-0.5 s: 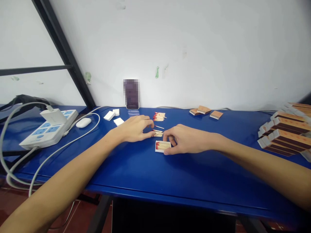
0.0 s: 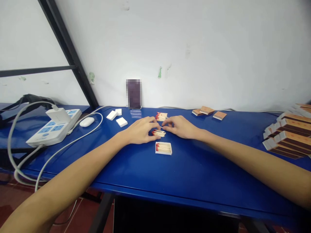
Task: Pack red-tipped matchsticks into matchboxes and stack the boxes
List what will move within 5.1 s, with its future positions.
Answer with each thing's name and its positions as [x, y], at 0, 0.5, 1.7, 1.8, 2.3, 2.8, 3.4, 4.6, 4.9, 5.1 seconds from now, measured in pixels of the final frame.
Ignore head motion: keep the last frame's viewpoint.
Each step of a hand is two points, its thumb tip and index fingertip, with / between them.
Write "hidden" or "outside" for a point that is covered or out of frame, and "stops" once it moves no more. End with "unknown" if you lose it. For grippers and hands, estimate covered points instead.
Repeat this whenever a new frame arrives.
small bunch of red-tipped matchsticks: [159, 134] [159, 133] [164, 142] [164, 143] [165, 144] [164, 145] [164, 147] hidden hidden hidden
left hand: [161, 137]/[159, 131] [159, 135]/[160, 130] [164, 146]/[159, 148] [165, 149]/[160, 149] [162, 145]/[164, 144] [160, 151]/[160, 144] [161, 149]/[162, 146] [158, 134]/[162, 135] [158, 138]/[161, 135] [160, 140]/[159, 140]
right hand: [164, 128]/[162, 128] [161, 132]/[160, 134] [166, 146]/[173, 150] [167, 150]/[172, 151] [173, 146]/[171, 145] [171, 146]/[172, 149] [167, 148]/[164, 145] [166, 137]/[168, 139] [167, 130]/[165, 131] [160, 129]/[161, 132]

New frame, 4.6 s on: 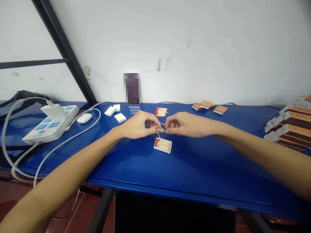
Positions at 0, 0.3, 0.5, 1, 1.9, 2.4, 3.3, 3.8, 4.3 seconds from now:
small bunch of red-tipped matchsticks: [159, 130] [159, 130] [159, 130] [156, 130] [159, 131] [161, 135] [161, 144] [161, 146] [162, 146]
left hand: [157, 129]/[161, 131] [157, 134]/[160, 130] [159, 135]/[158, 136] [159, 132]/[158, 129] [156, 129]/[154, 131] [162, 137]/[160, 138] [159, 145]/[161, 147] [160, 148]/[160, 147] [164, 148]/[160, 145]
right hand: [165, 133]/[168, 135] [166, 125]/[165, 127] [159, 125]/[160, 128] [157, 132]/[159, 132] [161, 131]/[165, 134] [165, 138]/[173, 143] [165, 148]/[173, 153] [169, 153]/[169, 152] [166, 148]/[170, 149]

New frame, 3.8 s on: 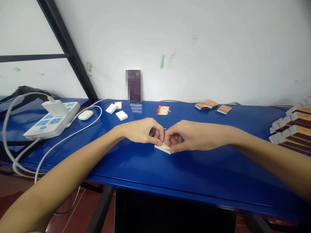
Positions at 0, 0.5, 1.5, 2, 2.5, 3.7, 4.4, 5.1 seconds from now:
single red-tipped matchstick: hidden hidden hidden hidden hidden hidden [163, 128] [166, 138]
left hand: [162, 146]/[162, 146] [166, 147]/[161, 143] [169, 146]/[162, 143] [168, 139]/[164, 143] [170, 146]/[162, 144] [168, 145]/[161, 145] [161, 128]/[151, 134] [154, 127]/[151, 131]
right hand: [171, 152]/[171, 151] [169, 147]/[172, 147] [169, 147]/[169, 146] [172, 146]/[172, 146] [171, 146]/[173, 144] [170, 146]/[173, 145] [163, 131]/[161, 133] [174, 142]/[179, 144]

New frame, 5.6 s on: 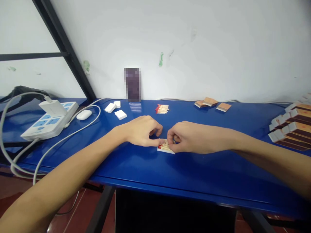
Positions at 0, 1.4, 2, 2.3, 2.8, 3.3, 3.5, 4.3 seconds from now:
white matchbox tray with matches: [166, 147] [168, 141] [170, 138] [171, 135] [171, 131] [169, 129] [169, 129] [171, 133]
orange matchbox sleeve: [224, 107] [224, 107] [224, 107] [219, 109] [214, 111] [187, 129] [186, 130] [181, 133]
left hand: [163, 142]/[154, 139] [169, 142]/[156, 138] [164, 143]/[165, 136] [168, 141]/[172, 133] [169, 137]/[172, 126] [167, 135]/[167, 127] [166, 134]/[167, 126] [173, 141]/[173, 127]
right hand: [174, 148]/[181, 151] [166, 141]/[172, 141] [168, 131]/[173, 134] [204, 101]/[204, 101] [205, 115]/[206, 116] [186, 136]/[182, 126] [184, 136]/[183, 129] [180, 140]/[179, 132]

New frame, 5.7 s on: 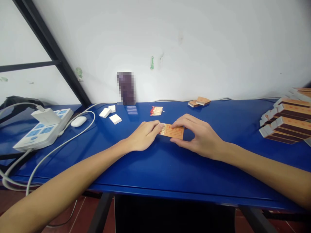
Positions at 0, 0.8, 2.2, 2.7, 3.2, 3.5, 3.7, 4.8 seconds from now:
white matchbox tray with matches: [166, 129] [166, 131] [168, 131] [167, 132] [166, 135] [166, 136] [165, 138] hidden
orange matchbox sleeve: [175, 132] [174, 133] [174, 131] [173, 132] [171, 137] [171, 137] [171, 138] [301, 114]
empty white matchbox tray: [115, 119] [115, 119] [115, 119] [115, 119] [115, 119] [115, 119] [115, 119] [135, 122]
left hand: [164, 123]/[157, 134] [163, 123]/[156, 135] [164, 130]/[156, 139] [164, 130]/[158, 140] [169, 141]/[160, 142] [170, 142]/[161, 143] [170, 144]/[161, 143] [139, 128]/[138, 129]
right hand: [173, 138]/[172, 130] [172, 139]/[170, 130] [175, 138]/[172, 129] [173, 138]/[170, 128] [171, 141]/[166, 132] [172, 141]/[166, 133] [172, 141]/[165, 134] [292, 119]/[297, 115]

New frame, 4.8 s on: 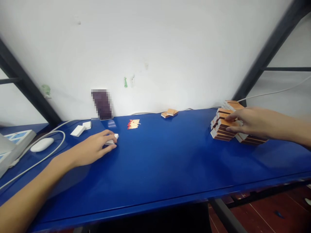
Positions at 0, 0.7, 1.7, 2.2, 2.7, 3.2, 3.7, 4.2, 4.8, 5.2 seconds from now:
empty white matchbox tray: [112, 139] [134, 153] stops
orange matchbox sleeve: [172, 112] [172, 113] [168, 137] stops
a few red-tipped matchsticks: hidden hidden hidden [132, 130] [134, 136] stops
left hand: [115, 145]/[116, 145] [131, 145]/[132, 148] [123, 132]/[126, 134] [124, 131]/[126, 134] [126, 135]/[121, 137] [125, 134]/[121, 135] [128, 137]/[129, 136] [127, 134]/[130, 132] [127, 135]/[131, 133] [127, 135]/[132, 134]
right hand: [226, 125]/[228, 122] [175, 114]/[169, 113] [166, 144]/[157, 133] [135, 129]/[135, 133] [136, 135]/[136, 137] [137, 135]/[136, 137] [137, 137]/[134, 137] [137, 137]/[135, 138] [137, 135]/[135, 136] [138, 132]/[134, 131]

